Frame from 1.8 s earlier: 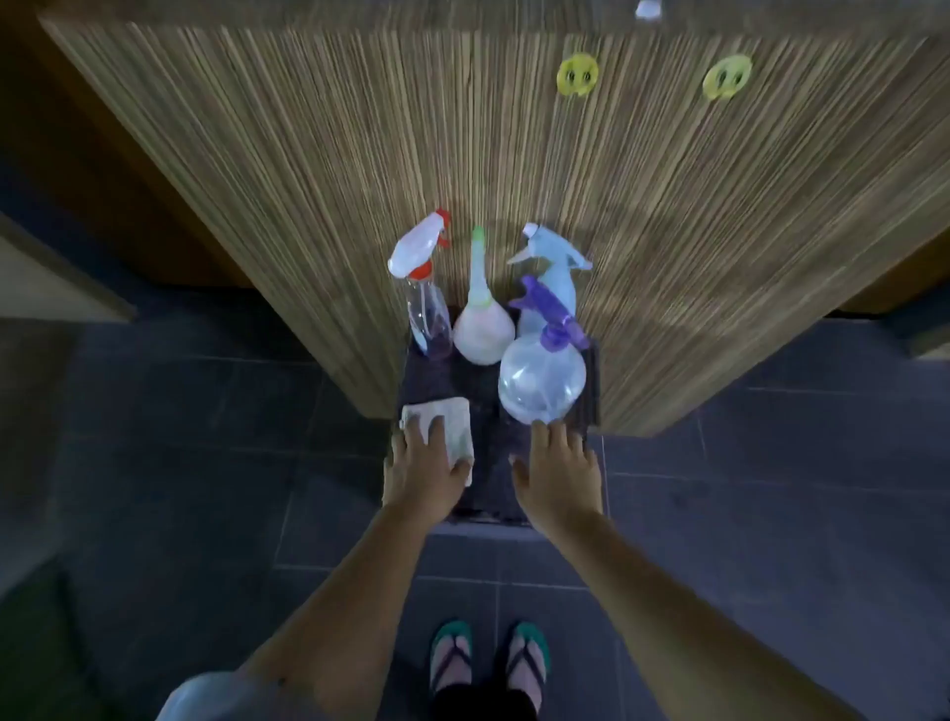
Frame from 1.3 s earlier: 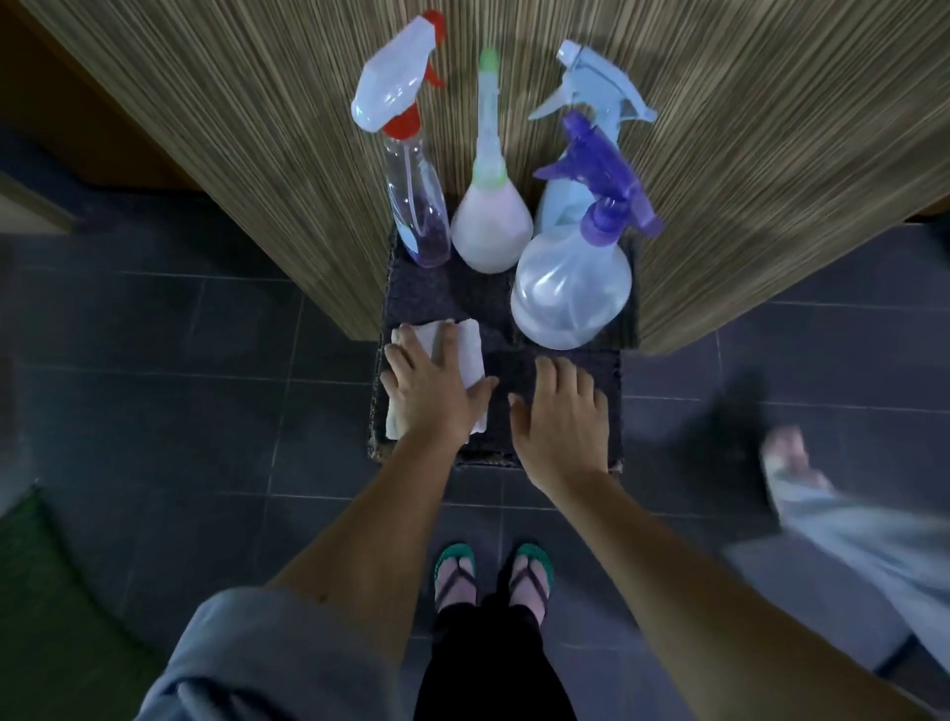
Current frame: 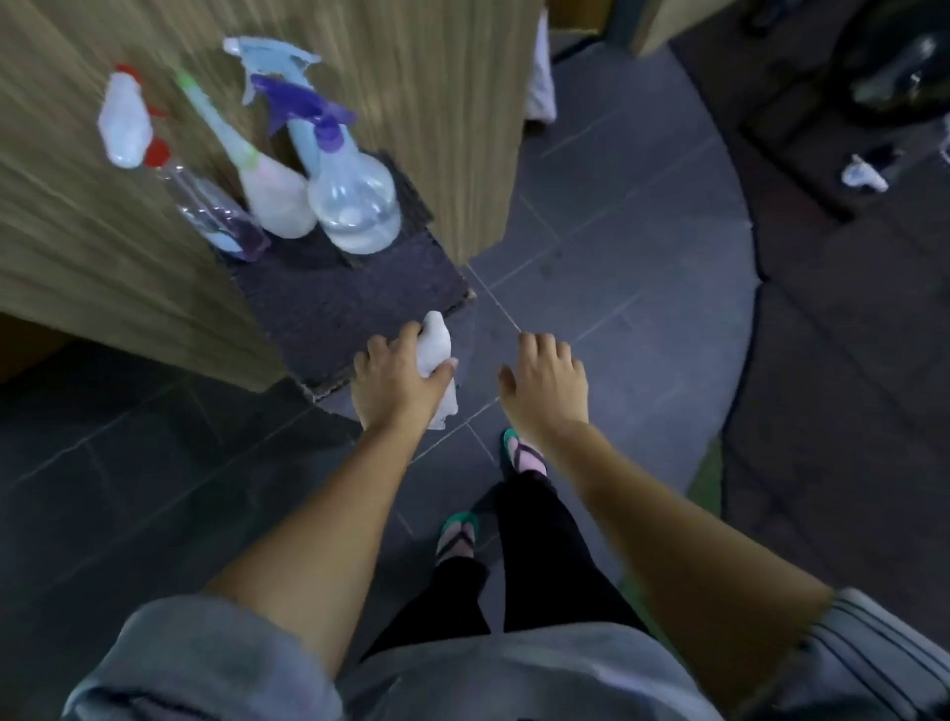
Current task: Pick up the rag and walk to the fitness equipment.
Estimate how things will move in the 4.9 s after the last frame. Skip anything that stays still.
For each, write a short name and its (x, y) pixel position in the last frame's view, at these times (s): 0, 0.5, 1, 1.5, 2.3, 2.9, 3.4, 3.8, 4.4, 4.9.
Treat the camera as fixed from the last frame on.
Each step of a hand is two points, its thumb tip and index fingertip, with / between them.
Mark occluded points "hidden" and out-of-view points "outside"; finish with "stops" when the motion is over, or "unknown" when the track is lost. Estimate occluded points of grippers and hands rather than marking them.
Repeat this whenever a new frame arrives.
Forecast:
white folded rag: (432, 369) (683, 606) outside outside hidden hidden hidden hidden hidden hidden
left hand: (450, 363)/(415, 332) (713, 624)/(704, 550) outside outside unknown
right hand: (504, 366)/(523, 349) (757, 690)/(784, 683) outside outside unknown

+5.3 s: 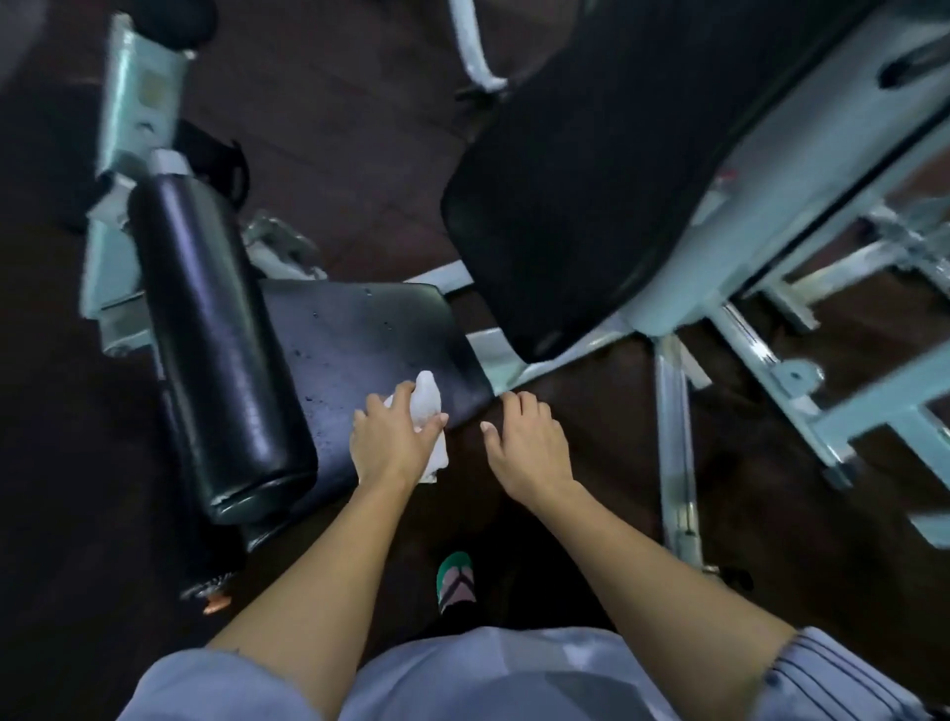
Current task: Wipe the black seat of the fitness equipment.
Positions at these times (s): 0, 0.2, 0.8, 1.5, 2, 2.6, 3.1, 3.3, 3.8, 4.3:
white folded rag: (423, 424) (391, 381) (317, 368) (301, 358) (303, 339) (366, 297) (364, 342) (310, 339) (323, 390) (325, 452)
left hand: (441, 413)/(406, 386) (409, 364)/(373, 350) (344, 357)/(312, 341) (323, 349)/(300, 332) (322, 328)/(302, 312) (390, 293)/(389, 280) (386, 341)/(382, 324) (332, 326)/(316, 312) (349, 380)/(334, 362) (348, 443)/(331, 420)
right hand: (487, 422)/(506, 397) (450, 361)/(461, 338) (389, 335)/(396, 310) (382, 326)/(385, 303) (392, 325)/(394, 302) (410, 330)/(417, 309) (416, 338)/(425, 316) (413, 341)/(422, 320) (405, 377)/(411, 350) (405, 378)/(412, 350)

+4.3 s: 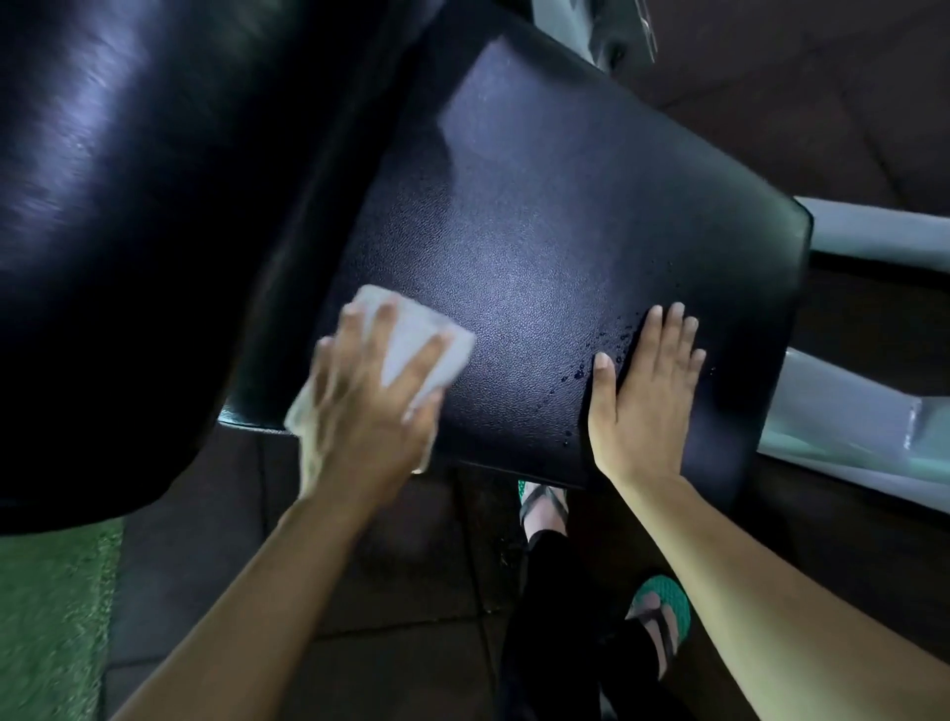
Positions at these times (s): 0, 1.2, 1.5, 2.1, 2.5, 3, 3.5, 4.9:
white folded rag: (383, 376) (570, 292) (598, 286) (712, 260) (697, 304) (687, 379) (599, 441) (563, 476)
left hand: (427, 389)/(432, 331) (532, 172)/(532, 115) (534, 166)/(536, 106) (610, 164)/(612, 106) (613, 166)/(611, 110) (562, 226)/(558, 169) (474, 359)/(480, 295) (493, 399)/(489, 338)
right hand: (607, 353)/(662, 310) (600, 266)/(656, 228) (575, 251)/(638, 214) (687, 219)/(762, 216) (666, 279)/(734, 254) (653, 353)/(721, 317) (571, 423)/(625, 370) (546, 423)/(608, 427)

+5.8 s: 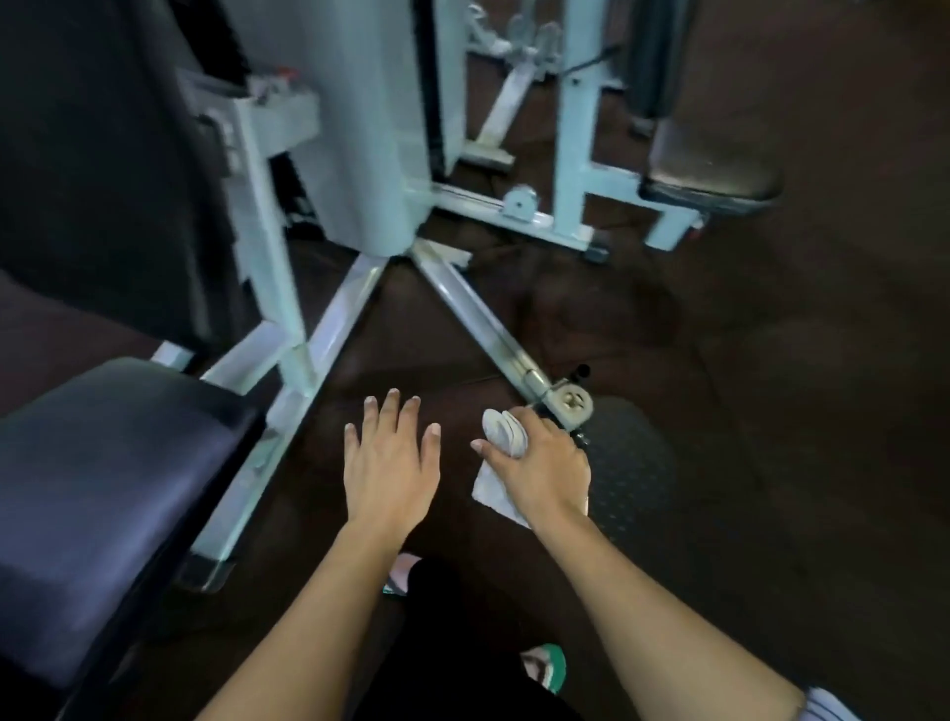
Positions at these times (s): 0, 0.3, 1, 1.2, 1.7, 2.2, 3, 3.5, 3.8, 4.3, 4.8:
white folded rag: (512, 465) (698, 518) (819, 311) (821, 257) (794, 171) (760, 166) (737, 150) (735, 143) (719, 152) (694, 155) (693, 154)
left hand: (431, 424)/(412, 396) (625, 460)/(601, 425) (755, 272)/(736, 256) (759, 228)/(740, 215) (751, 167)/(734, 158) (708, 145)/(697, 132) (691, 146)/(682, 133) (737, 131)/(722, 123) (748, 156)/(737, 140) (708, 169)/(715, 153) (707, 165)/(710, 147)
right hand: (476, 437)/(507, 415) (674, 475)/(700, 464) (805, 280)/(825, 284) (809, 231)/(827, 234) (782, 158)/(795, 154) (739, 153)/(757, 147) (725, 137)/(731, 130) (764, 152)/(771, 149) (760, 158)/(769, 151) stops

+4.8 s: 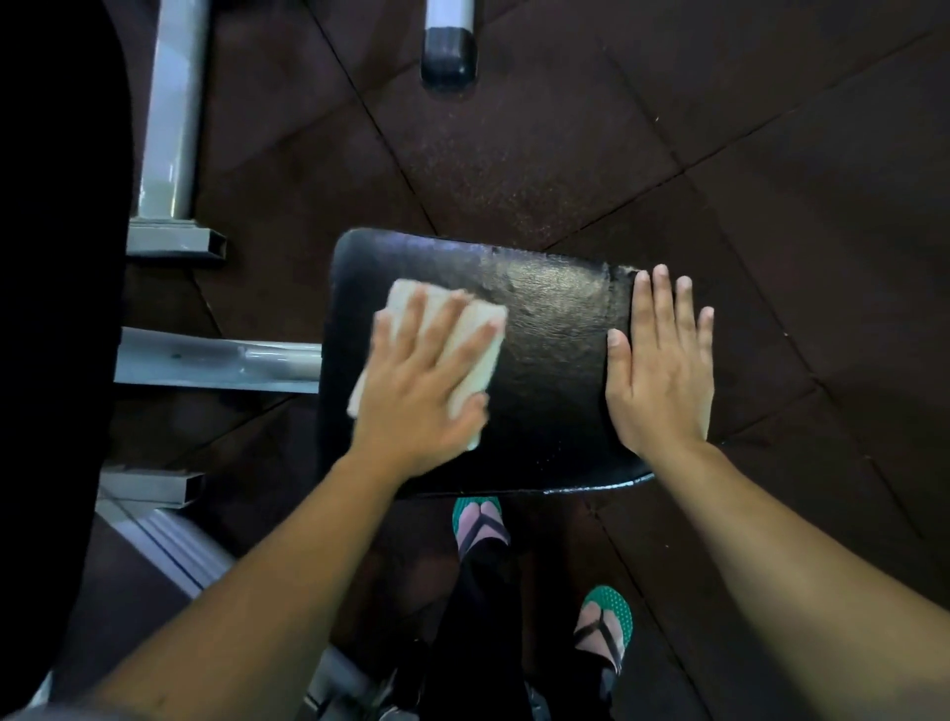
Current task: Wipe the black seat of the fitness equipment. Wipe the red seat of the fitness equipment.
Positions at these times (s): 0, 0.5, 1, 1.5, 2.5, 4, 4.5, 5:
white folded rag: (430, 364) (482, 448) (361, 424) (529, 370) outside hidden hidden outside
left hand: (475, 387)/(478, 317) (549, 444)/(522, 383) (413, 400)/(370, 349) (593, 368)/(565, 312) outside unknown
right hand: (620, 328)/(651, 275) (638, 394)/(661, 330) (649, 404)/(671, 342) (672, 400)/(710, 347) unknown

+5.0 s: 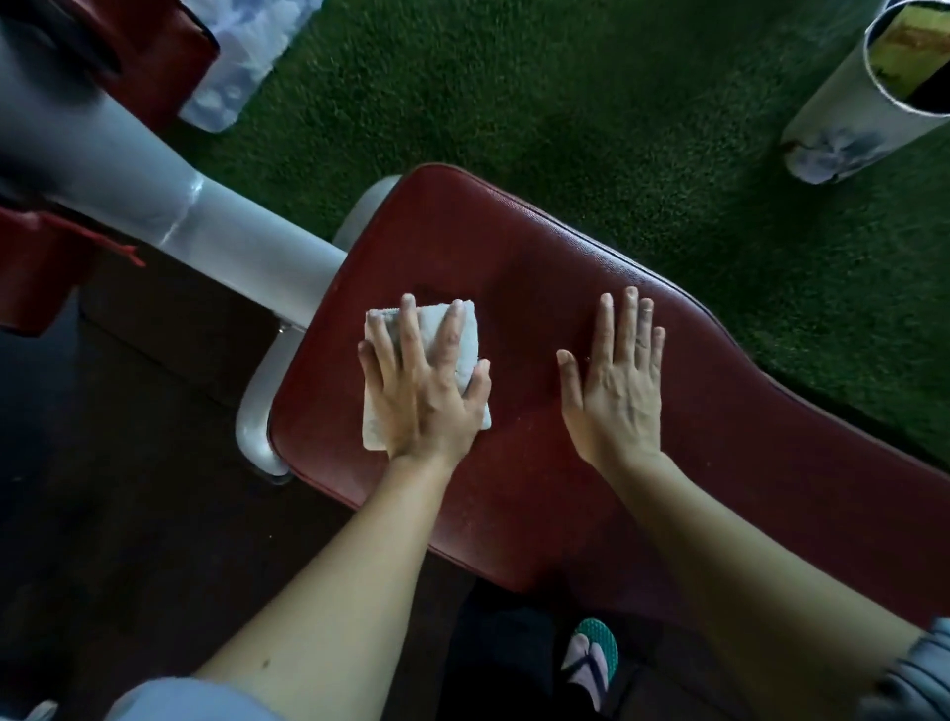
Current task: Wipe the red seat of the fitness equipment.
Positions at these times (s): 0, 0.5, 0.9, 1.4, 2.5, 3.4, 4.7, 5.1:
white folded rag: (425, 375) (460, 310) (458, 305) (334, 366) (580, 453) (666, 365) (764, 550) (797, 507)
left hand: (479, 362)/(453, 304) (502, 318)/(527, 268) (495, 318)/(521, 268) (371, 339)/(358, 295) (630, 454)/(642, 403) (723, 382)/(738, 341) (816, 582)/(848, 546) (846, 533)/(849, 493)
right hand: (567, 349)/(615, 297) (578, 342)/(624, 293) (579, 343)/(625, 294) (591, 370)/(642, 319) (710, 469)/(755, 420) (719, 471)/(759, 422) (874, 607)/(920, 566) (870, 606)/(918, 566)

